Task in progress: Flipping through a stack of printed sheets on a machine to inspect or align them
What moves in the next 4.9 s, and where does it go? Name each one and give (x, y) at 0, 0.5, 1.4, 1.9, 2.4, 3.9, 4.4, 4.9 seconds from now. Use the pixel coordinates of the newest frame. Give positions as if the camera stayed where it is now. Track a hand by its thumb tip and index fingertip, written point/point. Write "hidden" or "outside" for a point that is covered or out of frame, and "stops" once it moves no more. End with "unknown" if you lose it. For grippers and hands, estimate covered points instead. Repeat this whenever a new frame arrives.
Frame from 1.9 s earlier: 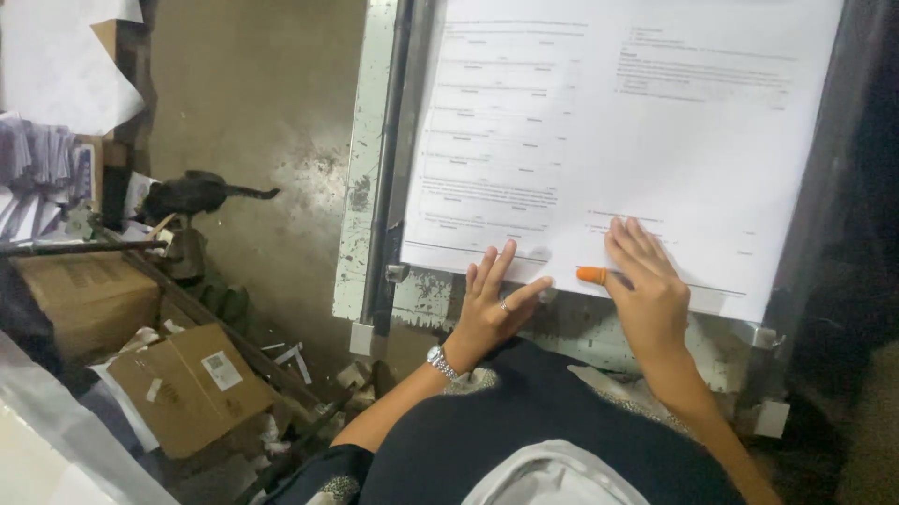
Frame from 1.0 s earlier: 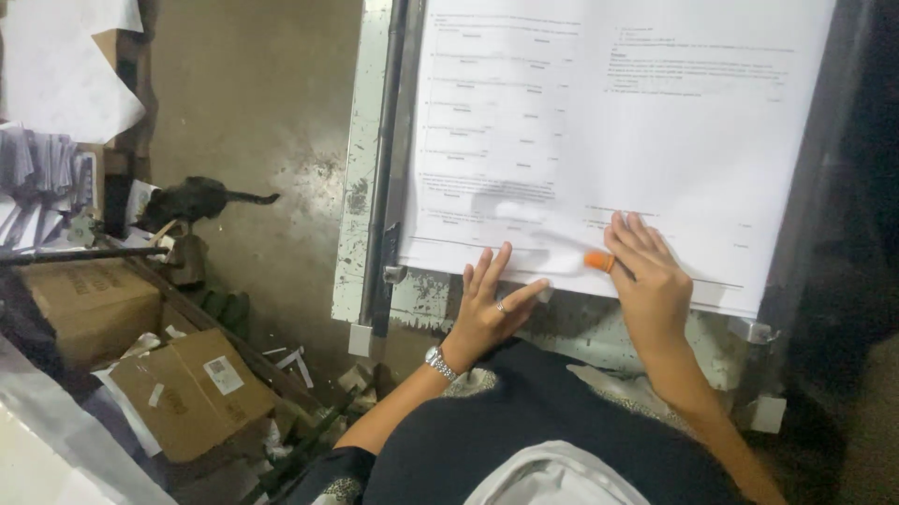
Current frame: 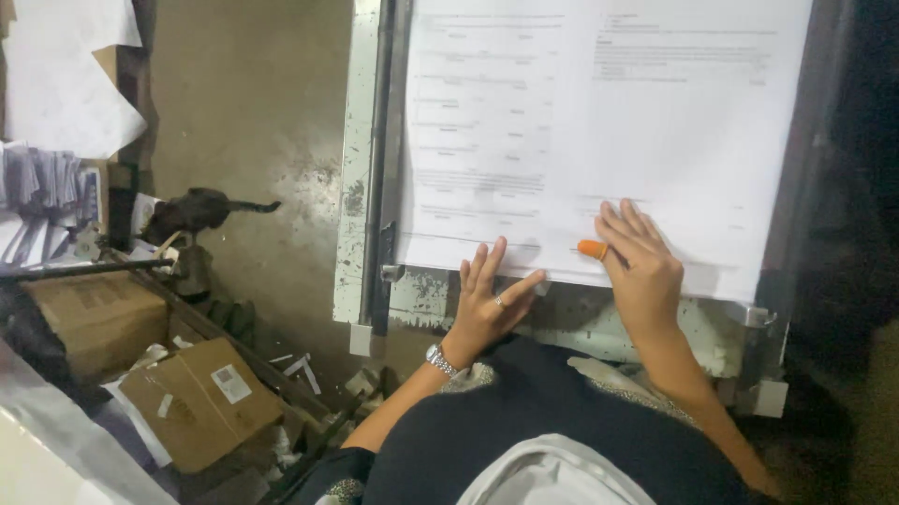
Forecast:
right hand: (585, 246)/(593, 222) (578, 265)/(595, 231) (577, 263)/(592, 234) (579, 251)/(587, 231) (590, 249)/(594, 228) (589, 251)/(600, 230) (586, 258)/(600, 231) (594, 241)/(599, 224)

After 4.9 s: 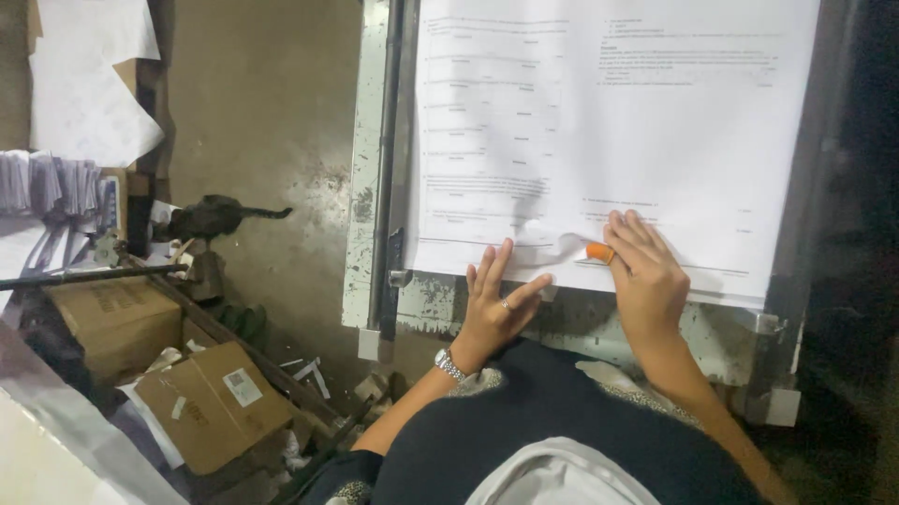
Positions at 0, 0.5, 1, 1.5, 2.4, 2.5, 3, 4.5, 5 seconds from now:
right hand: (598, 246)/(603, 229) (593, 246)/(600, 229) (600, 247)/(603, 232) (593, 250)/(598, 234) (591, 259)/(597, 237) (591, 250)/(600, 228) (594, 268)/(597, 235) (593, 254)/(596, 239) (594, 254)/(603, 231)

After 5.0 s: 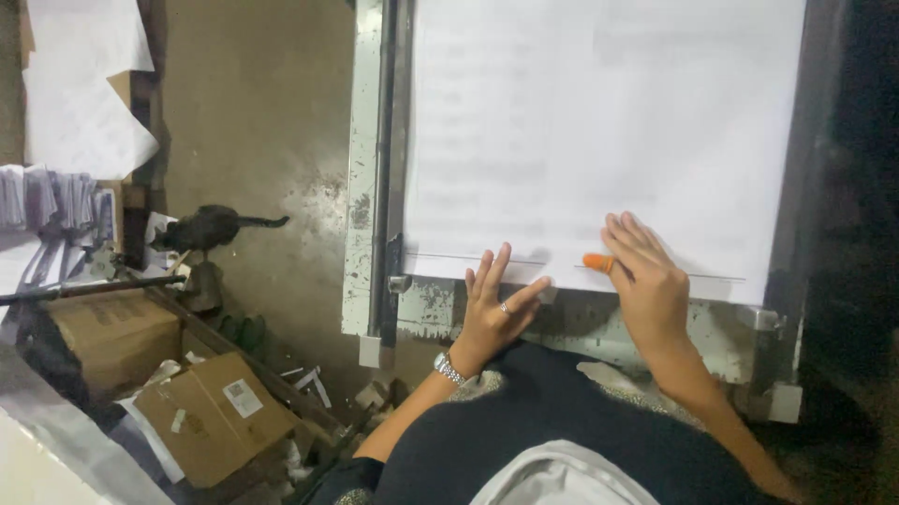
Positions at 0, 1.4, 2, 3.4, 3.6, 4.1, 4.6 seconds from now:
right hand: (592, 254)/(600, 231) (587, 260)/(602, 239) (581, 271)/(602, 239) (595, 249)/(606, 233) (586, 268)/(603, 241) (579, 270)/(597, 240) (586, 252)/(595, 236)

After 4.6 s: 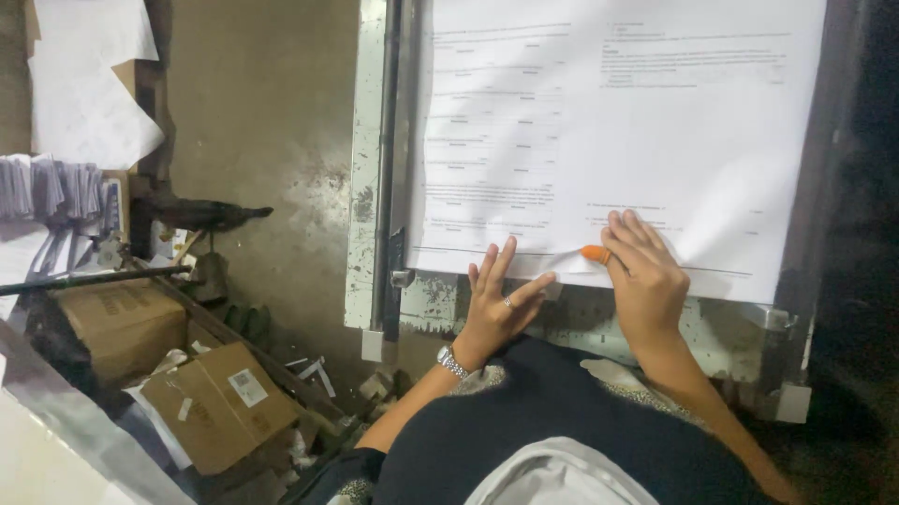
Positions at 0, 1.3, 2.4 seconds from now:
large white printed sheet: (608, 142) (576, 178) (582, 179)

